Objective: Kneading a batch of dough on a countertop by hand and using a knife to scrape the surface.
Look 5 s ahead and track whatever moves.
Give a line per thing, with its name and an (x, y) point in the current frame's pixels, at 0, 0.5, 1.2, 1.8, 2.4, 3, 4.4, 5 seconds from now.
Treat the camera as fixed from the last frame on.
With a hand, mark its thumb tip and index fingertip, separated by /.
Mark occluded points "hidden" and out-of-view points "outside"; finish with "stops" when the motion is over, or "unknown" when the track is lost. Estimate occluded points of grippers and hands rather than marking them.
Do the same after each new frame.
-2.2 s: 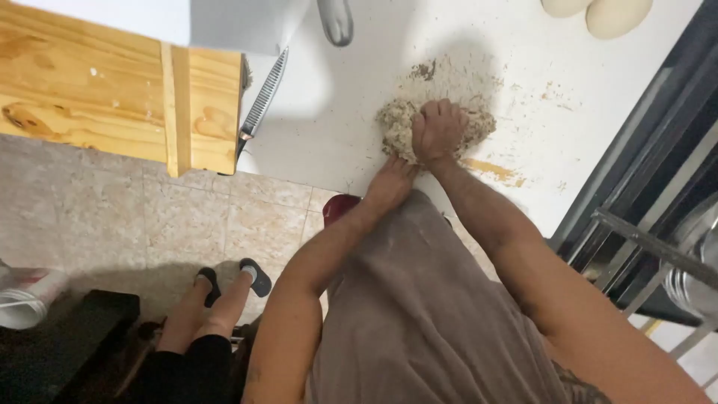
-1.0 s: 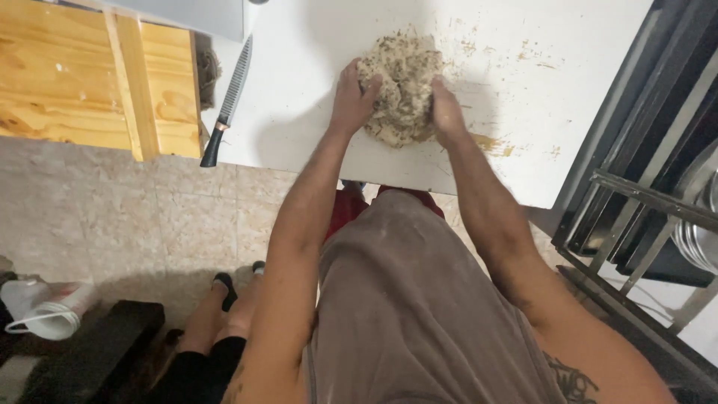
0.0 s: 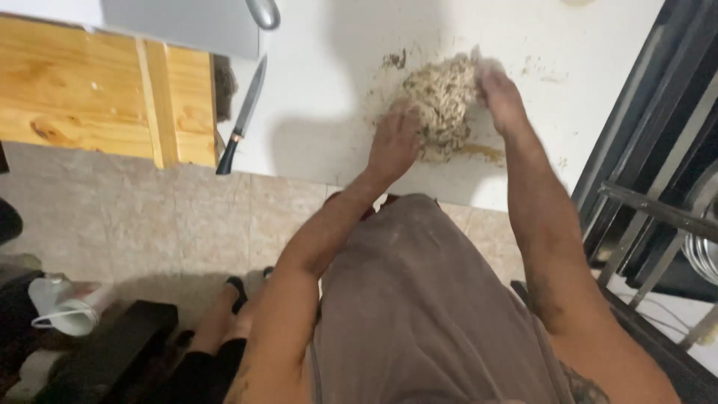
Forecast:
herb-speckled dough: (440, 103) (419, 118) (434, 98) (427, 107) (431, 95) (428, 116) (431, 111) (438, 81)
left hand: (415, 132)/(416, 108) (417, 168)/(422, 144) (384, 127)/(381, 109) (429, 138)/(434, 113) (422, 61)/(413, 44) (428, 116)/(422, 118) (426, 117)/(428, 102) (432, 35)/(424, 61)
right hand: (484, 70)/(475, 76) (429, 118)/(435, 137) (512, 55)/(501, 64) (442, 113)/(439, 107) (473, 38)/(458, 41) (443, 118)/(439, 127) (433, 115)/(433, 110) (454, 47)/(450, 60)

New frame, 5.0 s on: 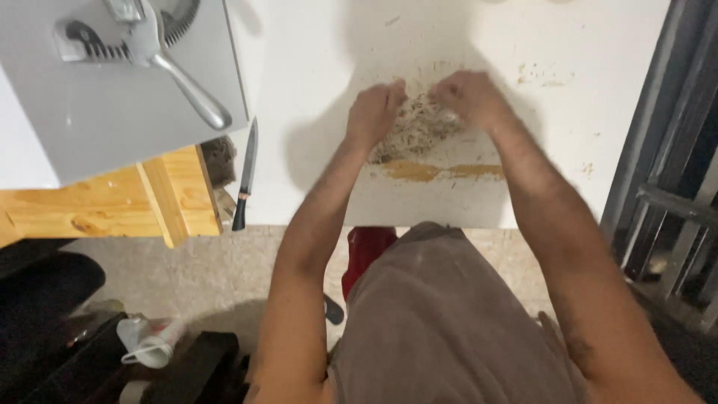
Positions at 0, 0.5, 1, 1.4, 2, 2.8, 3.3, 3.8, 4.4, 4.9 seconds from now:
herb-speckled dough: (420, 123) (429, 140) (424, 98) (433, 105) (412, 142) (404, 128) (418, 150) (408, 126) (385, 135) (406, 169)
left hand: (403, 82)/(405, 103) (410, 145)/(408, 131) (401, 79)/(393, 73) (385, 106)/(380, 95) (417, 189)/(419, 168) (410, 183)/(422, 168) (405, 199)/(408, 187) (401, 198)/(409, 176) (344, 116)/(342, 115) (380, 172)/(375, 150)
right hand: (427, 91)/(429, 99) (420, 135)/(422, 126) (412, 73)/(423, 69) (512, 47)/(536, 28) (400, 132)/(406, 128) (375, 109)/(389, 100) (391, 171)/(396, 170) (377, 82)/(382, 79) (392, 97)/(398, 101) (435, 152)/(439, 152)

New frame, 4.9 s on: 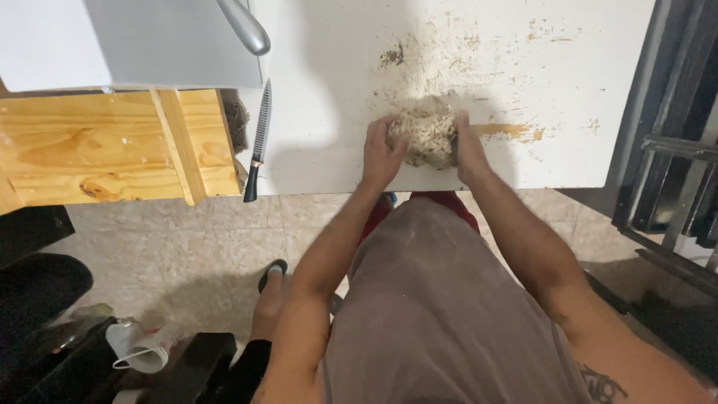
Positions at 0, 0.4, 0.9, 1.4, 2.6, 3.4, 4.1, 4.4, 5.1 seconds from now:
herb-speckled dough: (426, 132) (425, 99) (428, 81) (423, 88) (424, 87) (422, 105) (432, 86) (429, 77) (408, 107)
left hand: (402, 136)/(395, 114) (393, 100)/(385, 90) (424, 118)/(410, 88) (446, 158)/(439, 123) (431, 140)/(430, 107) (419, 155)/(430, 137) (419, 148)/(427, 131) (421, 148)/(427, 128) (417, 153)/(425, 137)
right hand: (457, 111)/(456, 117) (472, 66)/(449, 71) (420, 89)/(430, 71) (418, 38)/(425, 60) (435, 22)/(437, 10) (395, 111)/(410, 103) (417, 39)/(418, 41) (482, 17)/(477, 24) (418, 101)/(423, 100)

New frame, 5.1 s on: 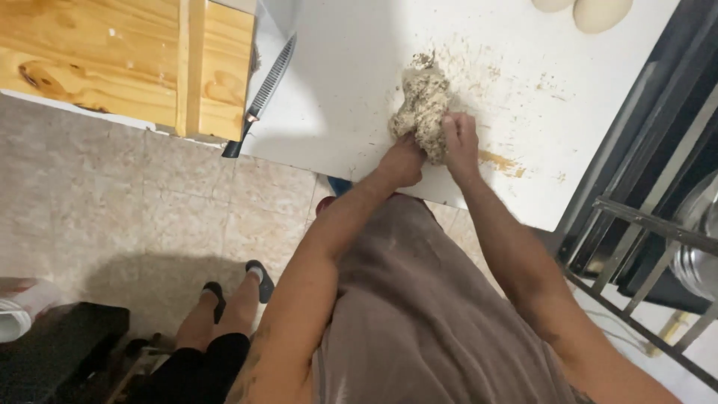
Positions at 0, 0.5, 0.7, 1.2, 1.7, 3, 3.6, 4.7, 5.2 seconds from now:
herb-speckled dough: (424, 112) (432, 89) (427, 92) (433, 121) (439, 101) (434, 123) (439, 108) (429, 93) (435, 103)
left hand: (415, 160)/(425, 147) (413, 156)/(429, 142) (418, 150)/(435, 132) (418, 156)/(429, 139) (410, 160)/(424, 132) (420, 126)/(423, 108) (439, 73)/(433, 59) (402, 88)/(390, 77) (408, 77)/(385, 65)
right hand: (445, 108)/(445, 109) (459, 45)/(461, 52) (459, 83)/(455, 94) (418, 87)/(432, 99) (448, 62)/(446, 73) (458, 105)/(446, 115) (454, 50)/(456, 48) (428, 74)/(449, 62) (479, 141)/(465, 143)

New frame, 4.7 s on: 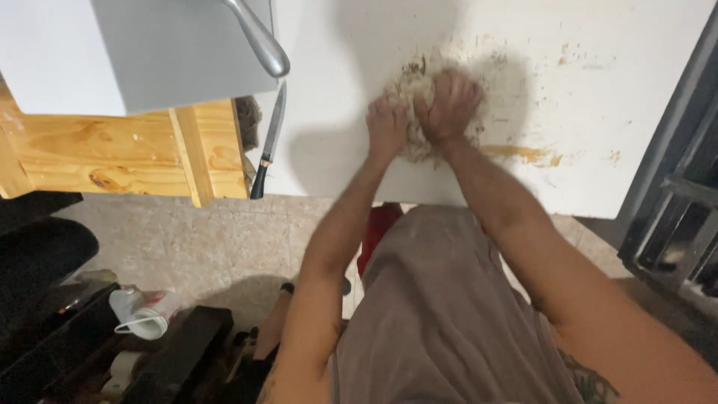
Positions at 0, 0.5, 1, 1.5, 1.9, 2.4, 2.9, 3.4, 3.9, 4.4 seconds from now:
herb-speckled dough: (424, 112) (434, 119) (445, 109) (432, 105) (440, 102) (431, 129) (469, 153) (447, 136) (443, 105) (438, 106)
left hand: (398, 110)/(387, 99) (400, 99)/(379, 89) (427, 134)/(424, 127) (467, 162)/(439, 123) (440, 123)/(432, 108) (392, 141)/(392, 132) (454, 178)/(448, 148) (424, 127)/(410, 123) (470, 139)/(480, 115) (449, 155)/(455, 125)
right hand: (411, 101)/(435, 80) (489, 152)/(477, 153) (438, 139)/(454, 114) (484, 127)/(472, 125) (498, 67)/(487, 74) (445, 93)/(445, 102) (526, 145)/(501, 135) (480, 117)/(461, 110) (519, 115)/(519, 103) (427, 70)/(428, 56)

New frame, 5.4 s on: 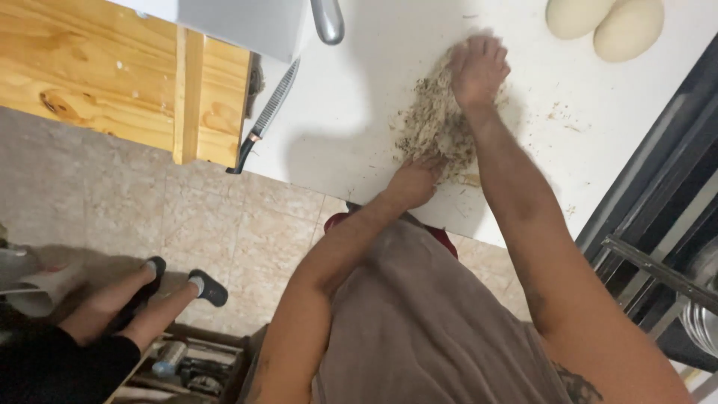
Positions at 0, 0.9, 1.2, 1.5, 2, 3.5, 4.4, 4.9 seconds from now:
herb-speckled dough: (447, 114) (439, 157) (449, 126) (449, 120) (441, 137) (419, 139) (441, 138) (433, 149)
left hand: (431, 181)/(445, 158) (430, 204)/(432, 175) (424, 197)/(433, 168) (431, 191)/(434, 167) (428, 195)/(435, 174) (423, 189)/(441, 175) (416, 199)/(427, 187) (406, 185)/(410, 175)
right hand: (461, 47)/(467, 50) (436, 171)/(445, 168) (434, 106)/(453, 92) (446, 66)/(461, 69) (464, 130)/(459, 128) (374, 116)/(393, 126) (449, 97)/(459, 110) (457, 152)/(458, 151)

